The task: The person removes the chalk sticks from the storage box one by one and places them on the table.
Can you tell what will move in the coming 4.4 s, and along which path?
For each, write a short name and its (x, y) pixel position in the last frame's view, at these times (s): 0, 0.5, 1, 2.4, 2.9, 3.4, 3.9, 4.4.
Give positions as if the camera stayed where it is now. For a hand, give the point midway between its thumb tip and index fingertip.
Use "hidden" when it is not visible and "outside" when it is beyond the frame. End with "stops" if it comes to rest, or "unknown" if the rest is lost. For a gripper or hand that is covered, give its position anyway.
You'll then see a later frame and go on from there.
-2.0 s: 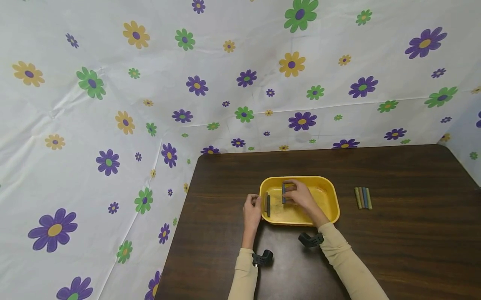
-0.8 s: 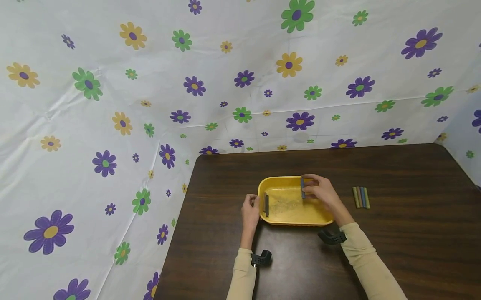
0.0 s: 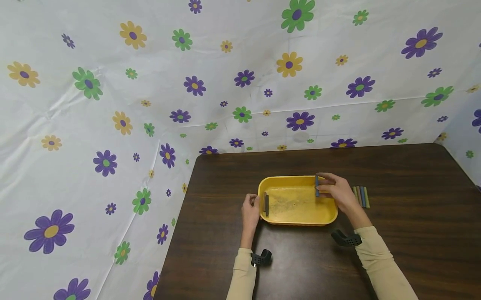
blue chalk stick: (316, 186) (327, 185) (335, 185) (363, 192) (371, 195) stops
right hand: (319, 180) (330, 179) (338, 180) (364, 187) (373, 191) (378, 195) (377, 196) (381, 193)

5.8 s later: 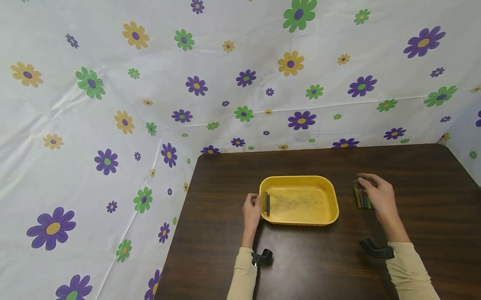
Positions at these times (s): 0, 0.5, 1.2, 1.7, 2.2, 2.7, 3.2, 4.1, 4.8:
right hand: (362, 176) (340, 178) (317, 182) (304, 188) (299, 192) (292, 193) (278, 197) (267, 200) (271, 198)

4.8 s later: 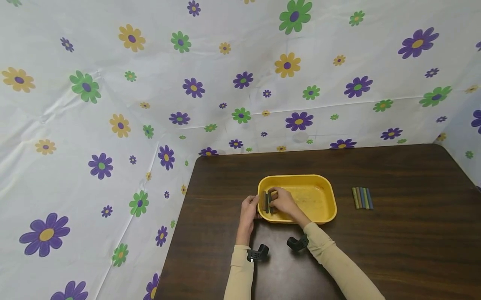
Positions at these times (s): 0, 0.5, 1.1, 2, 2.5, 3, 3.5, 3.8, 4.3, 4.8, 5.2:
dark green chalk stick: (270, 202) (285, 193) (313, 186) (340, 186) (356, 191) (369, 197) (375, 197) stops
right hand: (269, 200) (284, 190) (313, 180) (342, 181) (357, 185) (371, 191) (381, 195) (381, 196) (380, 195) (383, 193) (386, 191)

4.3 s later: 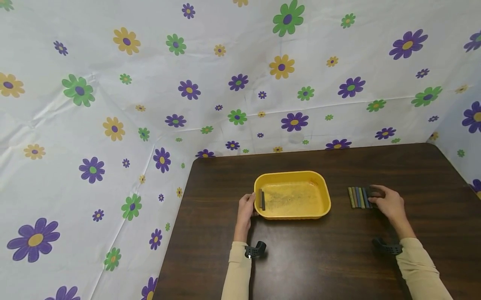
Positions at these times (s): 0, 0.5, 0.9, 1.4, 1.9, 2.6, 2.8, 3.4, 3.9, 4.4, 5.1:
right hand: (375, 193) (378, 192) (380, 190) (371, 183) (349, 179) (328, 178) (319, 179) (296, 183) (281, 183) (269, 189) (261, 191)

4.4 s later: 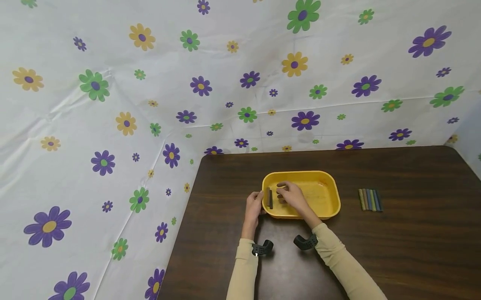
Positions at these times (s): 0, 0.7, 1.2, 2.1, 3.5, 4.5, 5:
brown chalk stick: (268, 197) (268, 197) (268, 197) (268, 196) (269, 196) (286, 188) (301, 184)
black chalk stick: (271, 199) (271, 199) (270, 199) (270, 198) (271, 197) (291, 198) (292, 196)
right hand: (278, 188) (270, 190) (269, 192) (271, 192) (270, 192) (284, 182) (300, 176)

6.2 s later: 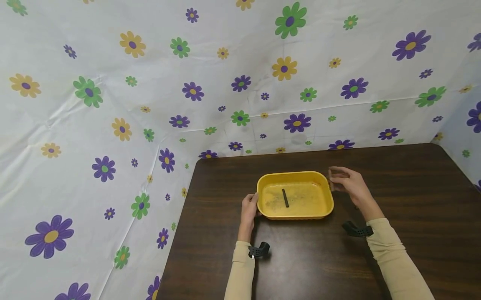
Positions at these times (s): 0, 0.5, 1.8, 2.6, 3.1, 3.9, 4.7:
brown chalk stick: (331, 179) (352, 185) (377, 192) (375, 199) (376, 203) (376, 203) hidden
right hand: (332, 173) (352, 177) (381, 186) (383, 192) (386, 192) (373, 181) (341, 176)

